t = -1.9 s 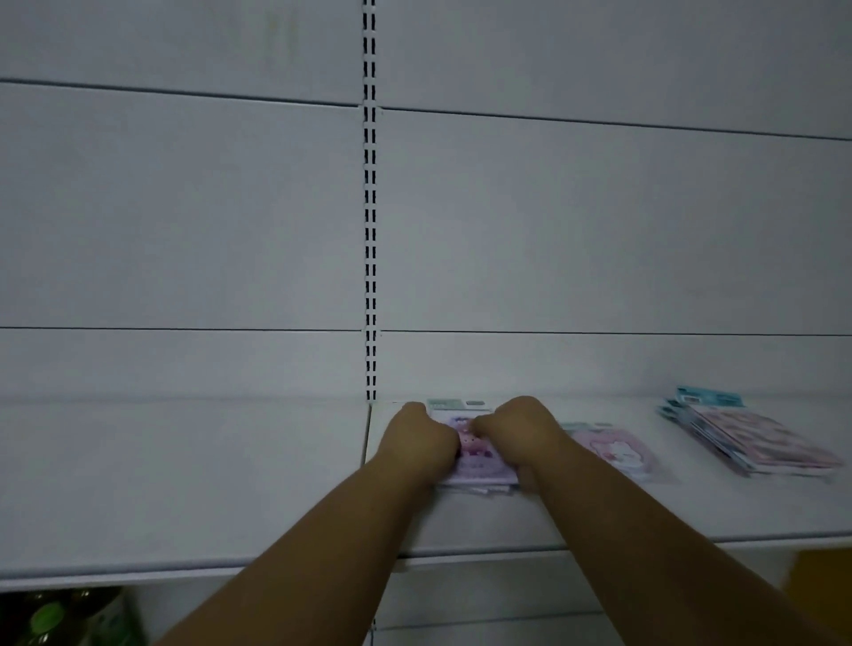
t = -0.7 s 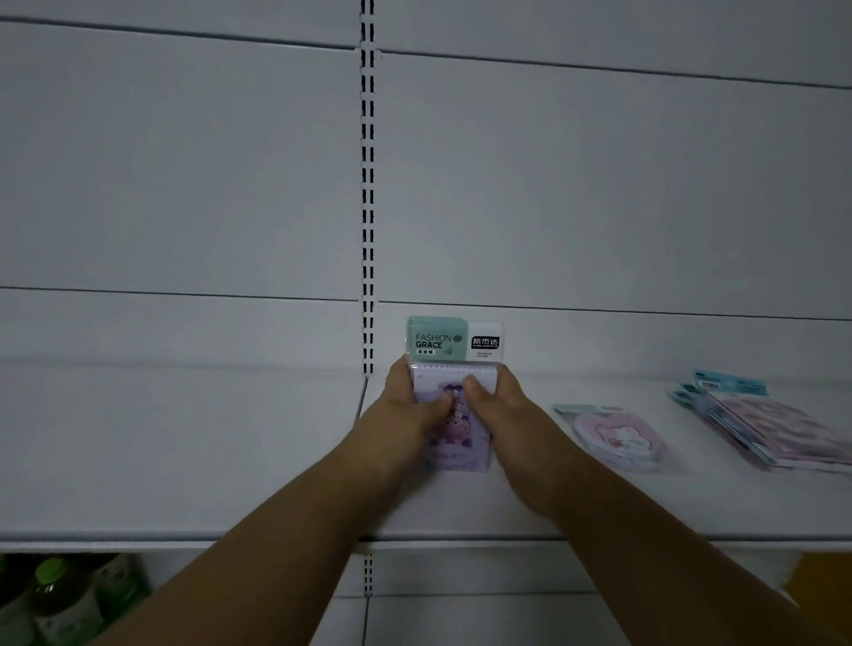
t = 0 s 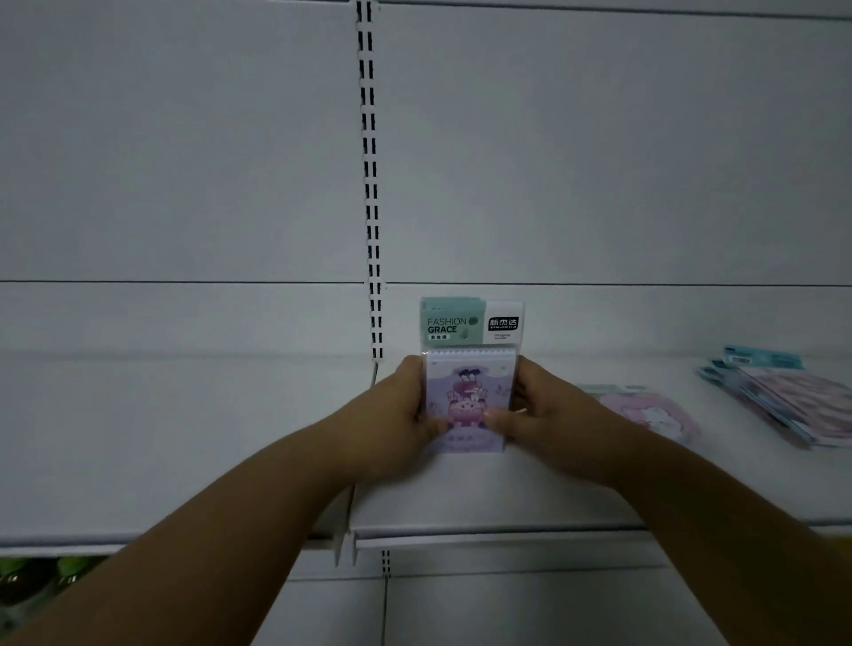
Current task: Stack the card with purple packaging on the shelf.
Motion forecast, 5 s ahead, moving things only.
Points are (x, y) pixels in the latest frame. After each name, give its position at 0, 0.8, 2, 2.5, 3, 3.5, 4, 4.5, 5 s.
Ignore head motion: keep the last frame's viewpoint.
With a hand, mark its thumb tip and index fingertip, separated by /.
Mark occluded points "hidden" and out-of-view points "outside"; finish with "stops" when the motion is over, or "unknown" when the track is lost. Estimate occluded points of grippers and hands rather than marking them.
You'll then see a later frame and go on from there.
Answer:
stack of purple card packs: (469, 386) (459, 399) (458, 414) (462, 414) (463, 416) (462, 415) (463, 417) (460, 413) (461, 410)
left hand: (455, 416)/(454, 362) (436, 411)/(428, 415) (431, 443)/(405, 452) (430, 432)/(407, 456) (428, 434)/(410, 449) (433, 426)/(407, 452) (429, 419)/(407, 456) (411, 382)/(406, 419) (427, 393)/(413, 420)
right hand: (477, 413)/(472, 365) (471, 397)/(485, 422) (492, 451)/(514, 458) (498, 438)/(514, 454) (502, 450)/(515, 460) (504, 432)/(519, 446) (505, 430)/(520, 447) (505, 376)/(510, 412) (484, 380)/(502, 422)

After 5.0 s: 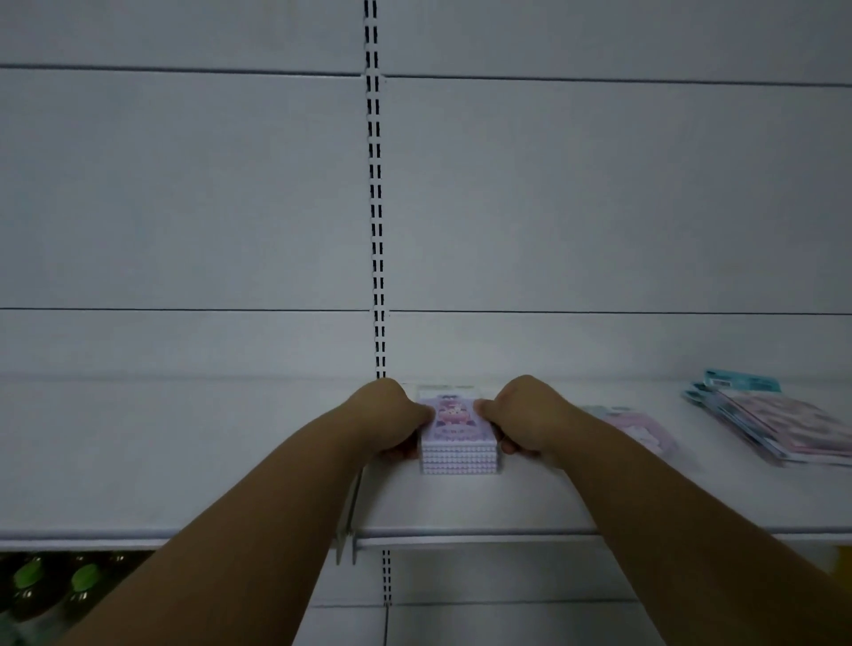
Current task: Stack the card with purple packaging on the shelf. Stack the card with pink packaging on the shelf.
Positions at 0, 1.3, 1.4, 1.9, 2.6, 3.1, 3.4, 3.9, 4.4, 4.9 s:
pink heart-shaped card packs: (636, 432) (636, 437) (638, 438) (607, 442) (607, 446) (607, 446) (608, 446) (607, 445) (628, 445) (628, 445)
left hand: (424, 410)/(411, 435) (607, 439)/(583, 444) (606, 439)/(585, 447) (584, 451)/(567, 432) (564, 457)/(572, 458) (568, 455)/(572, 458) (568, 454)/(569, 454) (572, 456)/(571, 447) (632, 447)/(621, 442) (776, 398)/(738, 415)
right hand: (477, 398)/(494, 438) (675, 443)/(697, 462) (677, 448)/(699, 465) (649, 459)/(647, 441) (646, 464)/(651, 467) (651, 464)/(656, 469) (654, 469)/(658, 471) (653, 463)/(655, 464) (687, 442)/(688, 446) (809, 397)/(822, 406)

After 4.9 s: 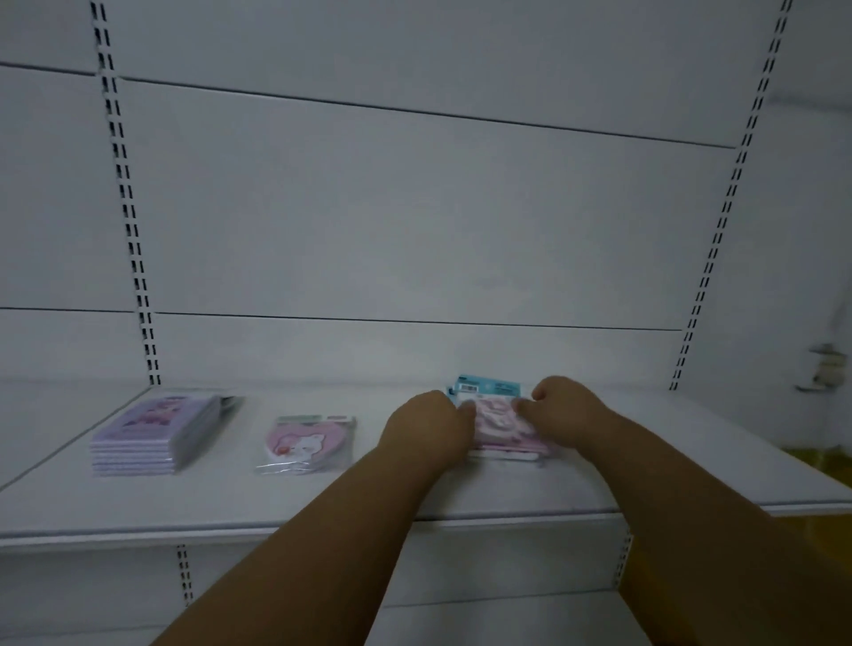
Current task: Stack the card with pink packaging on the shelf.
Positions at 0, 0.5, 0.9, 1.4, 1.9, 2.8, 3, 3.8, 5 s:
pink card packs with teal headers: (495, 420) (491, 395) (486, 399) (488, 404) (487, 405) (456, 435) (457, 433) (453, 426) (454, 424)
left hand: (466, 399)/(448, 416) (473, 422)/(477, 393) (482, 413)/(482, 383) (461, 425)/(458, 401) (463, 427)/(457, 405) (423, 424)/(411, 444) (426, 418)/(402, 446) (418, 449)/(403, 460) (413, 450)/(405, 453)
right hand: (514, 399)/(533, 407) (507, 373)/(500, 376) (505, 365)/(494, 367) (504, 393)/(500, 376) (503, 398)/(502, 379) (459, 404)/(486, 419) (483, 396)/(506, 439) (486, 462)/(506, 471) (491, 464)/(502, 466)

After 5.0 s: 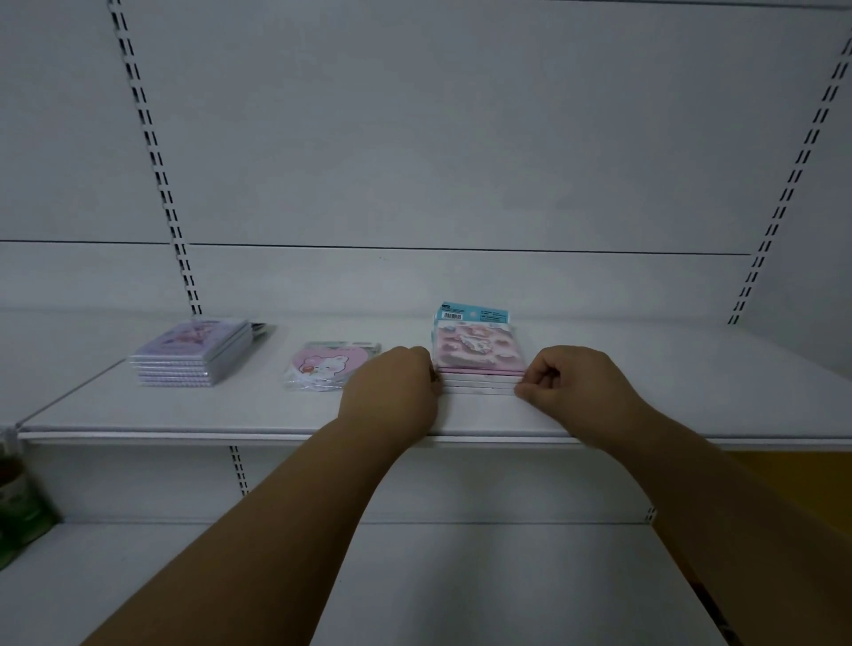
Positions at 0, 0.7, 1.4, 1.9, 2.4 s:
left hand: (433, 372)/(426, 376) (431, 361)/(422, 371) (434, 371)/(425, 376) (414, 363)/(412, 357) (439, 339)/(426, 351)
right hand: (514, 389)/(525, 390) (515, 374)/(533, 386) (513, 383)/(527, 389) (543, 367)/(539, 380) (498, 336)/(512, 347)

